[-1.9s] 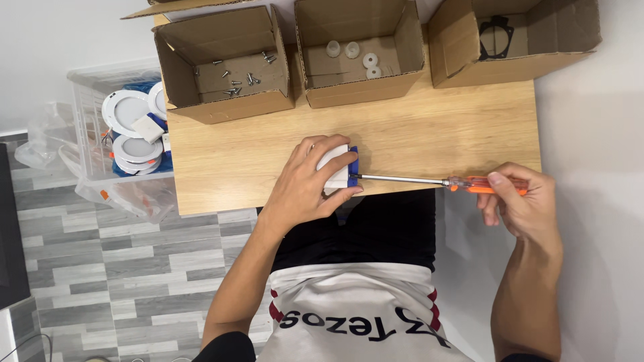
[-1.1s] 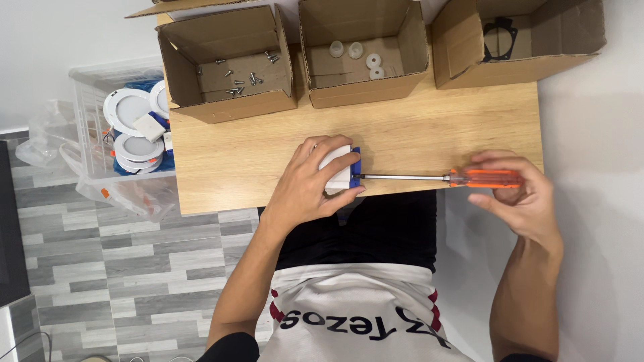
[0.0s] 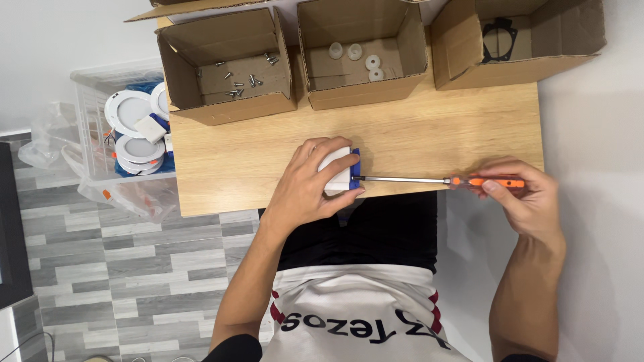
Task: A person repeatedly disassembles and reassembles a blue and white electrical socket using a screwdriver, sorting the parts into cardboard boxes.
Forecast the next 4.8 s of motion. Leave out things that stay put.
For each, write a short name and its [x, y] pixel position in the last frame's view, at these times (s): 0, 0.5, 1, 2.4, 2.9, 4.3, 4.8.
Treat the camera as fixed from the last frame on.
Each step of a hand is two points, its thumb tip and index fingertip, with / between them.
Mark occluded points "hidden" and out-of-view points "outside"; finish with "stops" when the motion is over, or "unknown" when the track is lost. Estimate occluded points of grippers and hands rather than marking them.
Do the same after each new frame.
left hand: [363, 186]/[355, 159] [363, 187]/[356, 160] [363, 187]/[356, 159] [363, 186]/[355, 158] [363, 186]/[355, 158] [361, 182]/[363, 175] [261, 66]/[257, 59]
right hand: [485, 182]/[483, 175] [493, 169]/[480, 172] [490, 191]/[503, 177] [490, 193]/[502, 182] [488, 185]/[481, 182] [492, 202]/[495, 190] [498, 197]/[501, 187]

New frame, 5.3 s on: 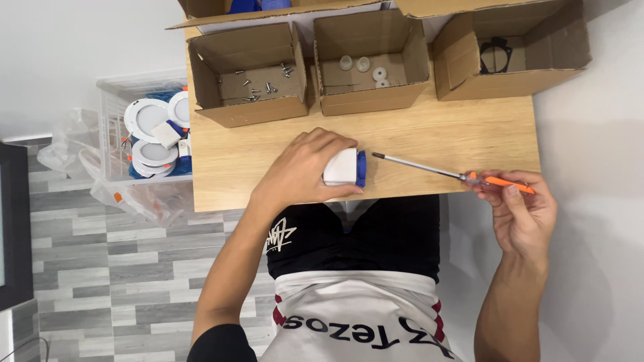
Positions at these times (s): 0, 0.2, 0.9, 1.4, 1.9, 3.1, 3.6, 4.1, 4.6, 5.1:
orange-handled screwdriver: [460, 177] [460, 178] [456, 192] [453, 193] [449, 191] stops
left hand: [360, 194]/[354, 146] [361, 191]/[356, 147] [362, 180]/[361, 164] [363, 180]/[363, 165] [364, 181]/[365, 165] [359, 182]/[366, 164] stops
right hand: [508, 186]/[504, 179] [509, 186]/[505, 181] [509, 196]/[503, 190] [503, 197]/[498, 192] [487, 199]/[485, 189] [494, 191]/[482, 179] [485, 199]/[497, 192] [490, 188]/[490, 182] [490, 194]/[485, 175] [479, 203]/[492, 187]

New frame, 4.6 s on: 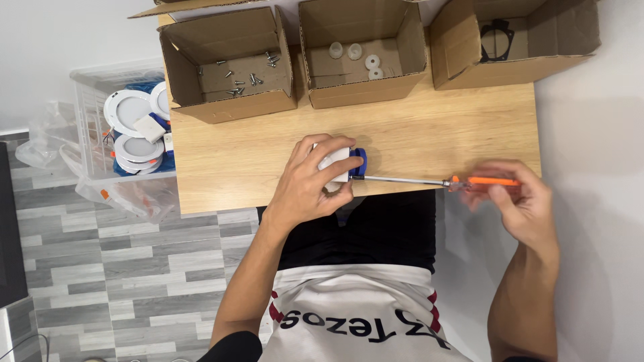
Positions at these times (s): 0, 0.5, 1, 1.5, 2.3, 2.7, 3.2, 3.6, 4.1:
orange-handled screwdriver: [445, 183] [448, 181] [447, 185] [447, 186] [447, 183] [445, 182] [454, 184] [459, 185] [471, 183]
left hand: [350, 177]/[359, 163] [349, 177]/[359, 163] [350, 177]/[359, 162] [348, 177]/[359, 163] [351, 179]/[360, 163] [350, 178]/[359, 164] [355, 173]/[357, 165] [359, 174]/[355, 174] [320, 153]/[320, 149]
right hand: [489, 189]/[483, 168] [478, 197]/[491, 181] [486, 195]/[488, 182] [492, 186]/[482, 181] [481, 194]/[486, 181] [482, 189]/[480, 168] [486, 201]/[501, 194] [492, 203]/[507, 198] [504, 202]/[521, 198]

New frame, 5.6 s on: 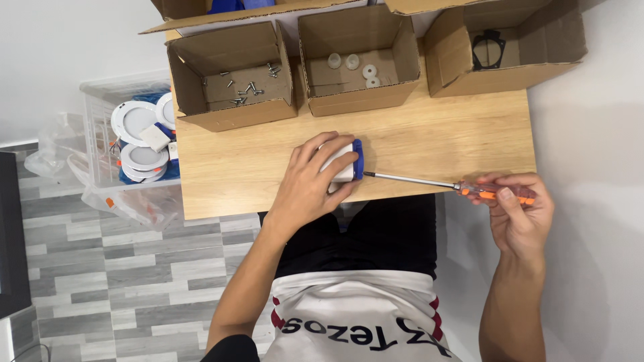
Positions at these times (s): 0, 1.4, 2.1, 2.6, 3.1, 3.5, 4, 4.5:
orange-handled screwdriver: [456, 186] [443, 195] stops
left hand: [358, 178]/[355, 157] [354, 185]/[359, 169] stops
right hand: [501, 190]/[501, 185] [490, 180]/[480, 219] [482, 203]/[485, 185] [488, 199]/[478, 184] [477, 203]/[484, 197] [481, 190]/[471, 186] [470, 203]/[479, 184] [478, 201]/[482, 190]

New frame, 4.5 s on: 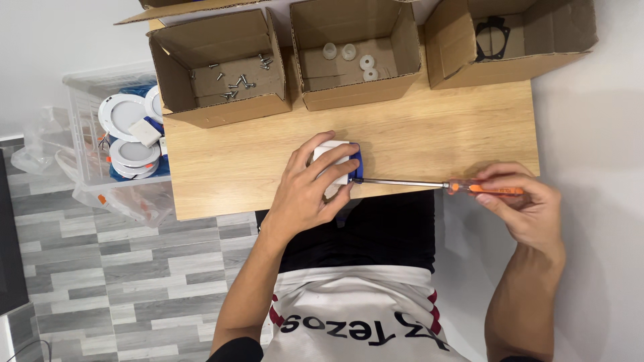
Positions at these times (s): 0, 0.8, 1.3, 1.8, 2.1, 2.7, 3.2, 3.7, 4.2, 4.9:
orange-handled screwdriver: [445, 185] [447, 183] [448, 183] [445, 186] [448, 183] [450, 185] [452, 182] [456, 184] [462, 183] [445, 147]
left hand: [350, 180]/[355, 167] [350, 180]/[355, 166] [349, 181]/[355, 167] [346, 180]/[354, 168] [346, 179]/[354, 169] [346, 178]/[353, 168] [349, 177]/[353, 169] [352, 177]/[353, 172] [350, 180]/[347, 182] [251, 77]/[238, 83]
right hand: [480, 195]/[485, 185] [480, 200]/[492, 183] [482, 192]/[488, 179] [489, 181]/[478, 178] [483, 193]/[494, 184] [493, 189]/[497, 180] [494, 182]/[491, 177] [491, 191]/[505, 184] [499, 190]/[513, 183] [471, 160]/[482, 146]

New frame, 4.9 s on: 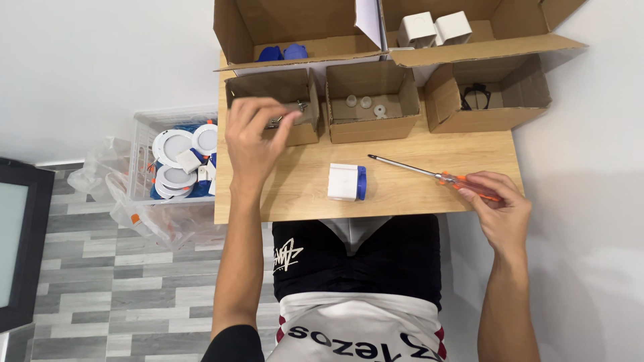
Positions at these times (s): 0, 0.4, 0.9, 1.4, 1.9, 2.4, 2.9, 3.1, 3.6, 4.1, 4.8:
orange-handled screwdriver: [439, 176] [422, 168] [412, 162] stops
white socket housing: [343, 182] [343, 181] [346, 181] [341, 184] [329, 177] stops
blue and black socket insert: [361, 183] [362, 182] [363, 179] [368, 189] [382, 209] [376, 218] [370, 220] [368, 222] [369, 223] [360, 224] [341, 221]
black rubber gasket: hidden hidden hidden hidden [382, 201] [376, 210] [373, 211] [374, 214] [378, 214] [380, 218] [489, 101]
left hand: [298, 111]/[288, 114] [344, 170]/[338, 166] [356, 172]/[358, 165] [348, 172]/[352, 168] [357, 205]/[359, 190] [355, 209]/[374, 200] [349, 210]/[367, 198] [352, 213]/[370, 197] [357, 219]/[372, 200] [339, 220]/[348, 193] [318, 211]/[340, 195]
right hand: [461, 190]/[469, 178] [438, 181]/[445, 170] [380, 200]/[385, 166] [368, 209]/[369, 170] [377, 235]/[389, 186] [374, 240]/[385, 198] [374, 243]/[377, 196] [388, 214]/[377, 199] [383, 214]/[382, 210] [388, 225]/[383, 233] [489, 116]/[494, 105]

